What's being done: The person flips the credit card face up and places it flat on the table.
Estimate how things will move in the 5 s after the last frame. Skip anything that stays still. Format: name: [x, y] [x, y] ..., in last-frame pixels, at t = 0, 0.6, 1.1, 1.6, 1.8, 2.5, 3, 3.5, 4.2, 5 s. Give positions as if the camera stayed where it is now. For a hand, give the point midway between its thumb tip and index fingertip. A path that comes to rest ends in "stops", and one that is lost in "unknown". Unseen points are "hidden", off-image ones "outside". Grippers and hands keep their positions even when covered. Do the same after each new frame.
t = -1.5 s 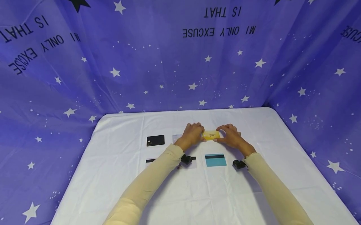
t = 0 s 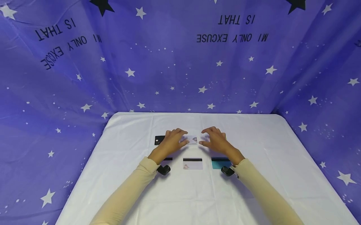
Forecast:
pink credit card: [168, 161] [168, 161] [168, 161] [159, 163] [160, 163] [160, 163] [161, 163] [161, 162] [160, 153] [162, 150]
left hand: [187, 137] [160, 147] [154, 161] [154, 164] [153, 164] [156, 160] [160, 157] [160, 156] [153, 147] [160, 154]
right hand: [200, 138] [176, 152] [167, 160] [167, 163] [167, 163] [167, 162] [167, 162] [166, 162] [161, 155] [160, 152]

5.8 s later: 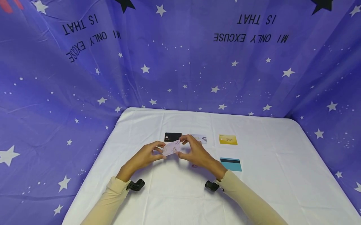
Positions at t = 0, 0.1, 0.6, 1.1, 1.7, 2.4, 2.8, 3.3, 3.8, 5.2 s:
pink credit card: [171, 148] [171, 149] [172, 153] [171, 155] [170, 155] [170, 156] [174, 155] stops
pink credit card: [196, 166] [196, 166] [196, 166] [196, 166] [196, 166] [196, 166] [196, 166] [196, 166] [196, 166] [219, 164]
left hand: [165, 153] [165, 153] [163, 155] [162, 157] [162, 157] [162, 157] [163, 156] [181, 154] [196, 160] [194, 162]
right hand: [177, 147] [177, 148] [178, 154] [177, 158] [177, 158] [177, 158] [179, 156] [192, 151] [206, 159] [208, 163]

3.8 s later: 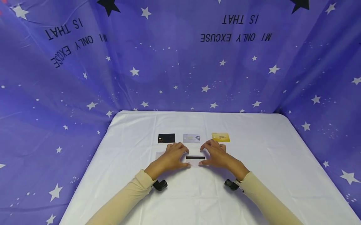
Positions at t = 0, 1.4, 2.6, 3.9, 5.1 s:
pink credit card: [195, 161] [196, 161] [197, 161] [195, 150] [197, 144]
left hand: [189, 160] [188, 162] [194, 156] [190, 151] [190, 149]
right hand: [199, 158] [202, 161] [200, 161] [194, 153] [200, 142]

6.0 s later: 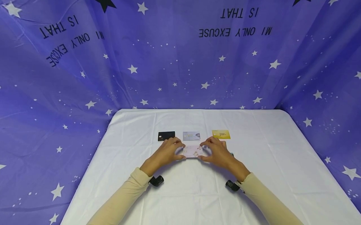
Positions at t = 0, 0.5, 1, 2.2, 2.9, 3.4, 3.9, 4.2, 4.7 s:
left hand: [185, 153] [184, 153] [184, 154] [183, 155] [188, 153] [199, 153] [217, 156] [220, 159] [219, 161]
right hand: [199, 152] [198, 153] [198, 155] [197, 155] [200, 152] [209, 150] [224, 151] [230, 155] [231, 158]

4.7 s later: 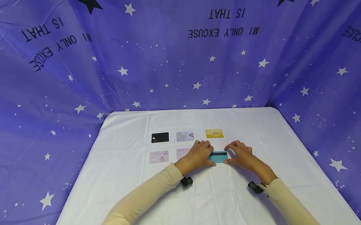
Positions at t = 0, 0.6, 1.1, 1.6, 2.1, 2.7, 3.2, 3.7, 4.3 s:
teal credit card: [218, 157] [218, 156] [219, 156] [218, 155] [220, 153] [220, 152] [217, 151] [219, 146] [219, 142]
left hand: [213, 160] [212, 158] [211, 159] [212, 158] [217, 152] [217, 151] [217, 149] [216, 141] [220, 148]
right hand: [224, 156] [224, 157] [224, 157] [224, 156] [224, 156] [223, 156] [219, 156] [220, 151] [220, 145]

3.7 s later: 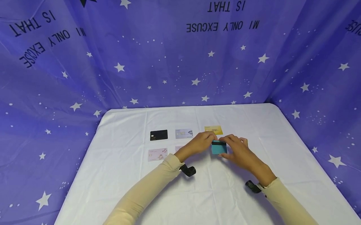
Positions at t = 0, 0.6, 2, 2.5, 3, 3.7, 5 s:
teal credit card: [219, 148] [220, 143] [223, 139] [221, 143] [219, 144] [217, 147] [217, 147]
left hand: [215, 138] [219, 146] [216, 143] [214, 146] [213, 145] [212, 148] [210, 150]
right hand: [219, 149] [219, 143] [226, 139] [226, 142] [224, 144] [222, 147] [222, 147]

